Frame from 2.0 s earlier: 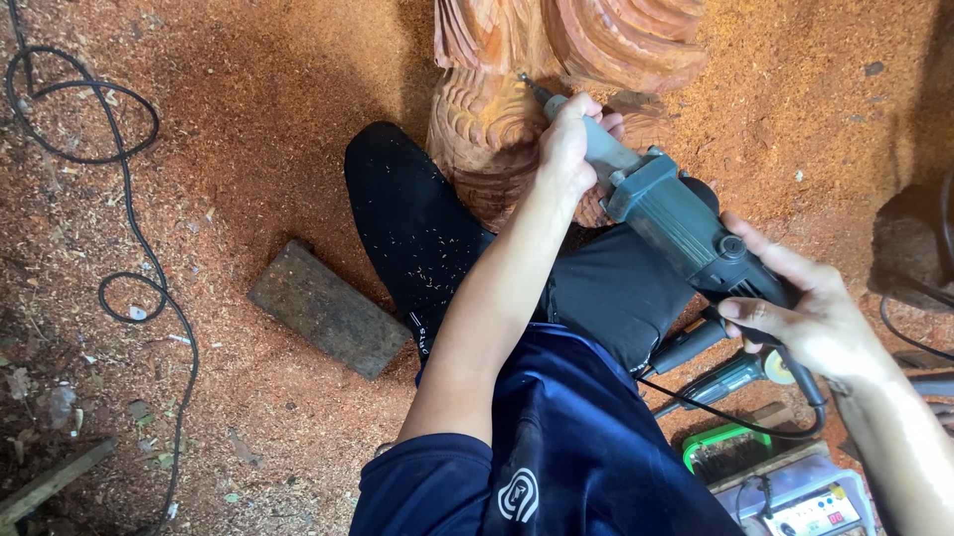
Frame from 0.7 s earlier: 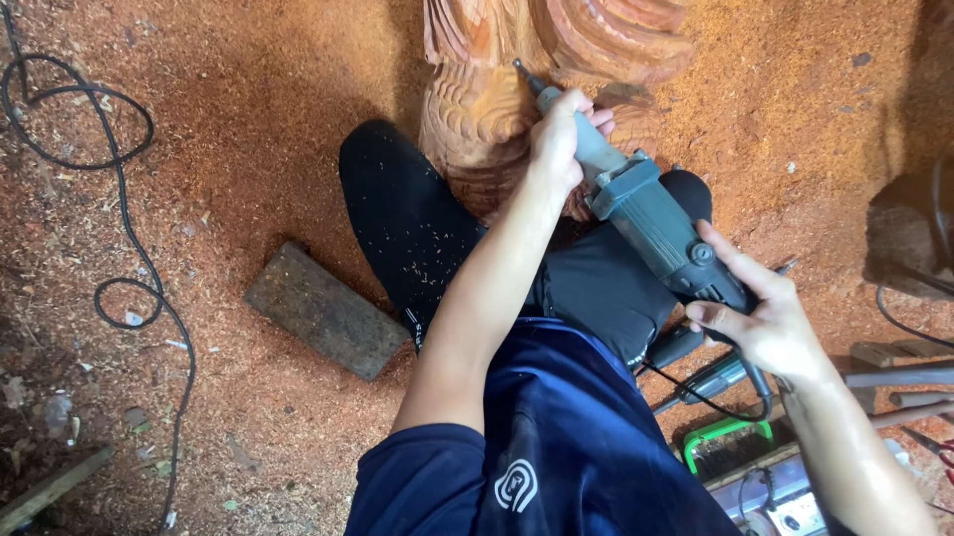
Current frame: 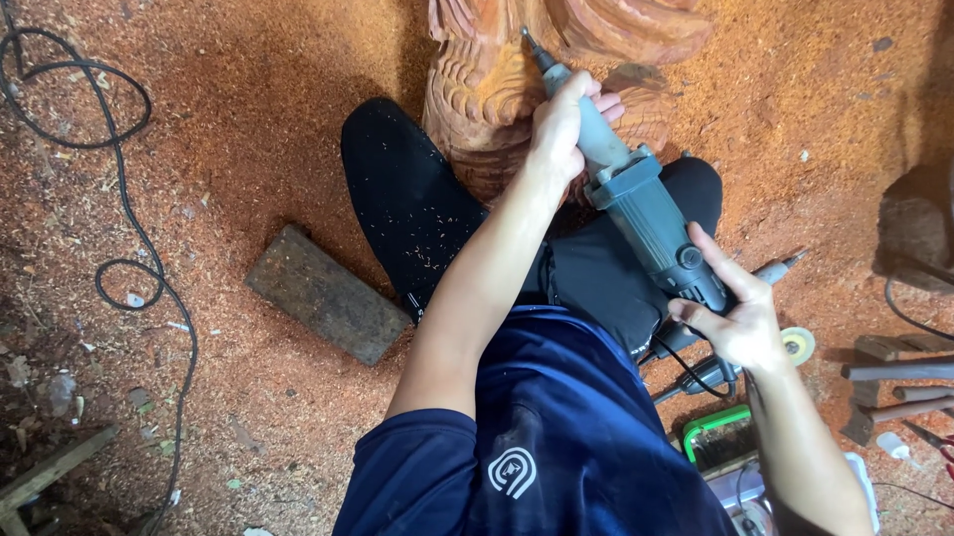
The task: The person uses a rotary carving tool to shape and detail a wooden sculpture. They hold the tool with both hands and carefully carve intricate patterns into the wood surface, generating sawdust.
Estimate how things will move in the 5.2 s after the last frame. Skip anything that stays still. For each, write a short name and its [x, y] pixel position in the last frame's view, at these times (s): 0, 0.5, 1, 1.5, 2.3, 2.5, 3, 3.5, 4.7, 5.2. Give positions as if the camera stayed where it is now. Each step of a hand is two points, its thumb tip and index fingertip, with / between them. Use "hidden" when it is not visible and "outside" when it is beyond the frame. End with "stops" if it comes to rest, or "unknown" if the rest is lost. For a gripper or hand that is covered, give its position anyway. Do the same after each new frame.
teal and grey rotary carving tool: [634, 195] [637, 193] [641, 192] [644, 187] [651, 181] [650, 182] [642, 187] [637, 191] stops
right hand: [670, 305]/[691, 231] [677, 309]/[698, 230] [686, 308]/[703, 225] [692, 307]/[708, 222] [716, 295]/[724, 210] [713, 297]/[722, 213] [696, 306]/[713, 222] [681, 309]/[704, 229] [664, 303]/[691, 231] [676, 304]/[700, 229]

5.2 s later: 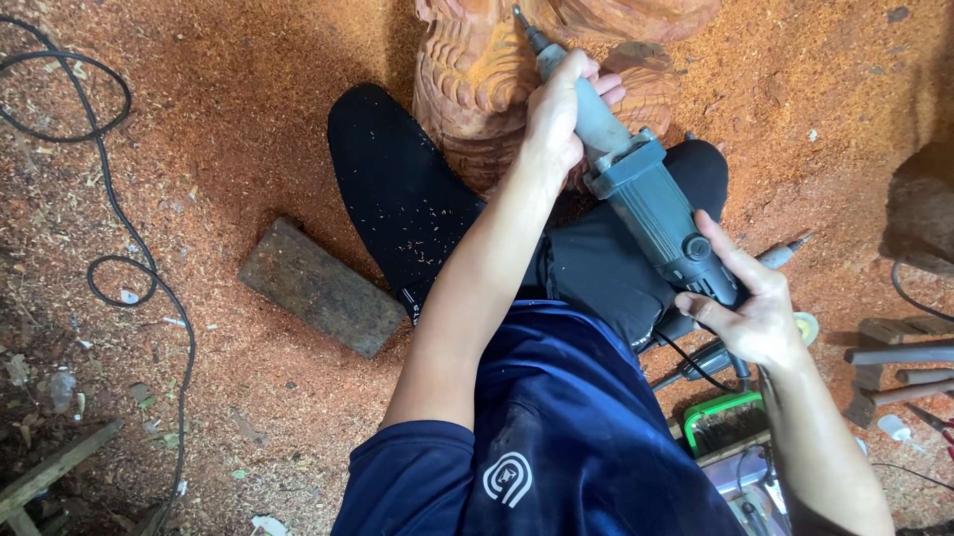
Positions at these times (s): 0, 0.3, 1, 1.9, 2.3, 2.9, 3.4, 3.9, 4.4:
teal and grey rotary carving tool: [635, 177] [621, 179] [618, 178] [621, 179] [625, 181] [644, 177] [661, 163] [661, 160] [664, 148]
right hand: [678, 299]/[704, 221] [653, 305]/[686, 231] [650, 300]/[682, 226] [654, 306]/[686, 228] [660, 305]/[691, 226] [690, 312]/[715, 216] [729, 278]/[736, 187] [733, 276]/[741, 184] [743, 257]/[742, 164]

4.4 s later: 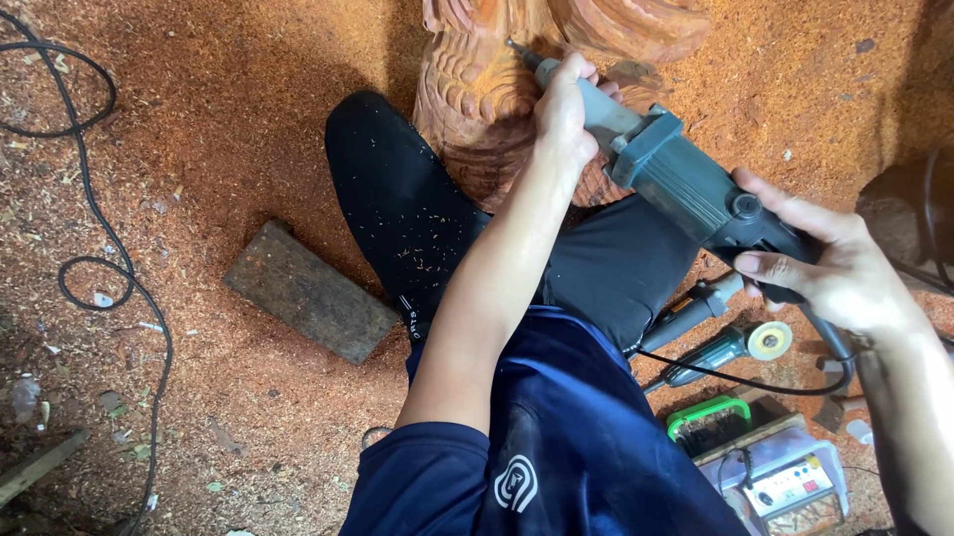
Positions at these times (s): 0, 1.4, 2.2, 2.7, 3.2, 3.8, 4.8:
teal and grey rotary carving tool: [663, 162] [650, 180] [643, 181] [648, 156] [647, 152] [643, 168] [637, 182]
left hand: [591, 64]/[593, 72] [598, 76]/[601, 76] [597, 76]/[602, 79] [578, 67]/[572, 78] [573, 74]/[567, 90] [576, 91]/[568, 102] [588, 83]/[583, 90]
right hand: [739, 268]/[738, 180] [712, 294]/[724, 204] [698, 299]/[712, 214] [734, 258]/[724, 165] [747, 246]/[733, 156] [740, 266]/[732, 180] [696, 294]/[708, 209]

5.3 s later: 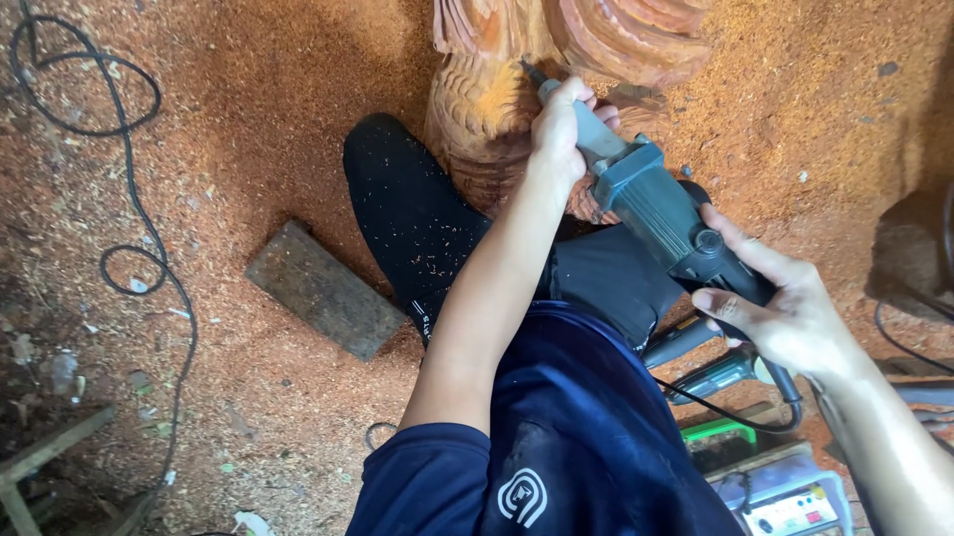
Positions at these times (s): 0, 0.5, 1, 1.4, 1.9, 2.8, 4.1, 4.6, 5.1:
right hand: [698, 298]/[705, 212] [706, 295]/[709, 211] [686, 305]/[695, 220] [687, 312]/[694, 224] [702, 296]/[706, 205] [699, 299]/[711, 213] [689, 315]/[708, 233] [695, 316]/[710, 231] [698, 316]/[717, 230]

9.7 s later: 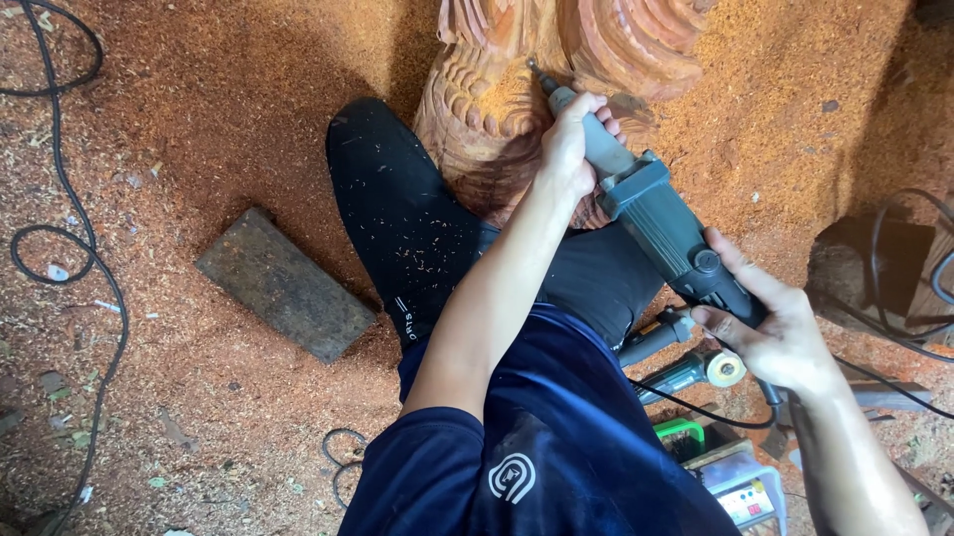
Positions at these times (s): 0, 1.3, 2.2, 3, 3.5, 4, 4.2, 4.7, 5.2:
teal and grey rotary carving tool: [645, 199] [518, 173] [550, 171] [583, 240] [596, 180] [599, 190] stops
left hand: [603, 98]/[598, 103] [472, 68]/[476, 60] [517, 39]/[514, 30] [574, 102]/[585, 92] [614, 46]/[601, 54] [602, 64]/[622, 62] [610, 60]/[619, 60] [608, 65]/[613, 68] [610, 64]/[607, 63]
right hand: [697, 315]/[712, 237] [552, 261]/[566, 203] [578, 262]/[594, 203] [612, 341]/[625, 265] [599, 295]/[643, 230] [616, 312]/[655, 239] [616, 310]/[658, 237] [617, 313]/[658, 241] [615, 313]/[648, 248]

